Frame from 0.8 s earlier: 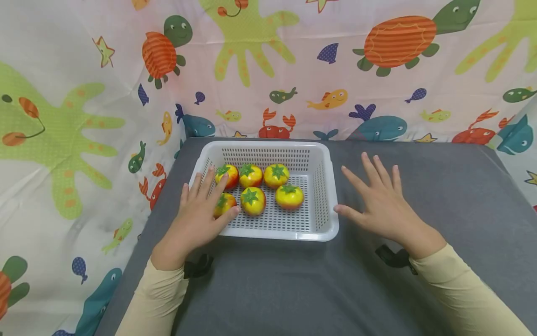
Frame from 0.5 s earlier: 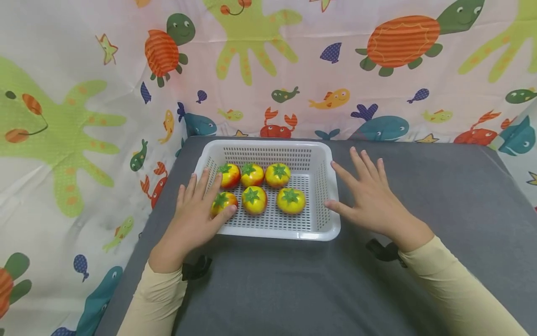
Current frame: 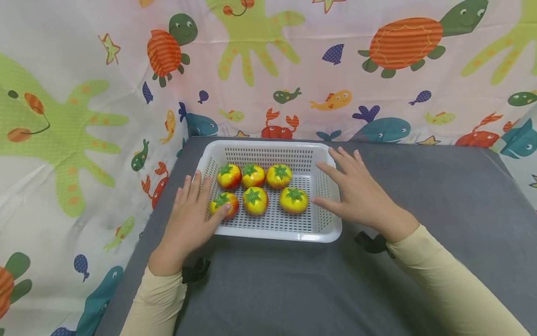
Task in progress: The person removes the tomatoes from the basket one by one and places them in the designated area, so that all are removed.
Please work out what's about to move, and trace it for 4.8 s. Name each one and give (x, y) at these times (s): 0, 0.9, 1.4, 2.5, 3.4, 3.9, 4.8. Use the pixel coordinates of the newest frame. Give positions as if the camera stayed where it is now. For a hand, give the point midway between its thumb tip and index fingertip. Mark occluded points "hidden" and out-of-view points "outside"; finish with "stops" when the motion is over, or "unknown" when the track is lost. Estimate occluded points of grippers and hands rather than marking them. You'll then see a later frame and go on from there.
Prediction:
yellow-red tomato: (294, 200) (294, 200) (290, 198) (288, 195) (308, 171) (331, 161) (354, 170)
right hand: (317, 183) (290, 184) (282, 194) (284, 197) (304, 176) (325, 165) (346, 173)

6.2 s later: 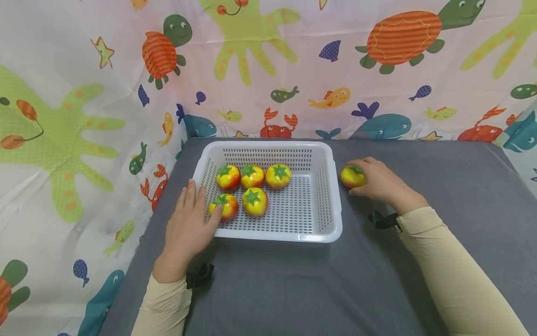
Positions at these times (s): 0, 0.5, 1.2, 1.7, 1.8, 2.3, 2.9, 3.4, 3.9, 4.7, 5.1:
right hand: (349, 179) (348, 171) (329, 159) (309, 158) (305, 158) (292, 161) (280, 168) (275, 173) (275, 177) stops

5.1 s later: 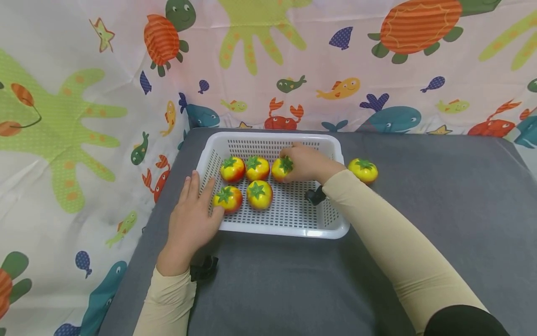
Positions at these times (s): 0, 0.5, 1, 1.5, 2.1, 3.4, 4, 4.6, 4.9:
yellow-red tomato: (284, 169) (285, 169) (287, 169) (292, 167) (304, 165) (350, 155) (376, 153) (393, 160) (397, 162)
right hand: (282, 171) (282, 171) (285, 172) (289, 170) (299, 168) (342, 156) (369, 154) (385, 159) (389, 160)

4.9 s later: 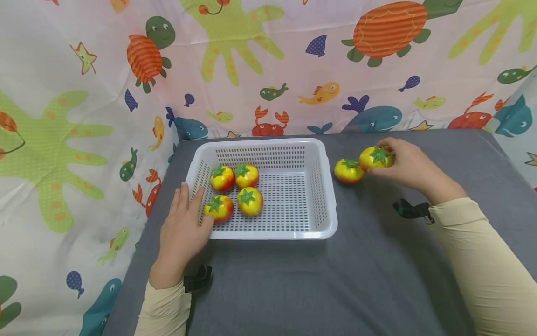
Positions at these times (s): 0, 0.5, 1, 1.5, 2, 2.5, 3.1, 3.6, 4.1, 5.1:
yellow-red tomato: (376, 160) (380, 163) (379, 169) (377, 171) (377, 172) stops
right hand: (371, 159) (377, 162) (378, 166) (376, 169) (373, 168) (371, 166) (355, 160) (336, 155) (316, 157) (275, 166)

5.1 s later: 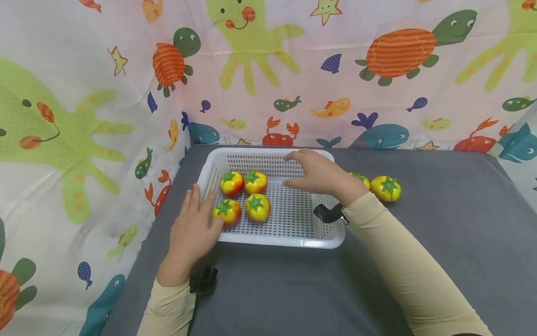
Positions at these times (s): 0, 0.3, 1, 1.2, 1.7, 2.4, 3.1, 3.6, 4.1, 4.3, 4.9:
right hand: (286, 173) (275, 177) (257, 189) (256, 191) (256, 197) (257, 205) (257, 209) (257, 206) (258, 205) (259, 204) (261, 201)

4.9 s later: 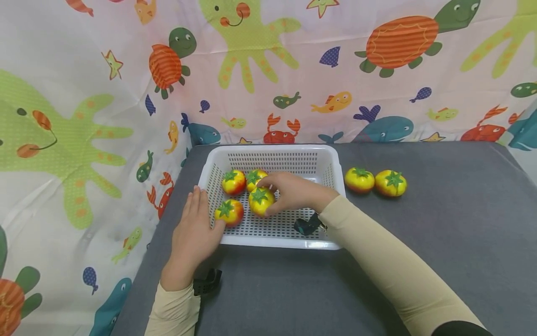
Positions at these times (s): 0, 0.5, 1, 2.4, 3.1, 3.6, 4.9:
yellow-red tomato: (262, 201) (262, 196) (265, 196) (303, 193) (328, 191) (347, 192) (367, 201)
right hand: (263, 201) (263, 197) (266, 194) (304, 194) (330, 192) (349, 191) (370, 199)

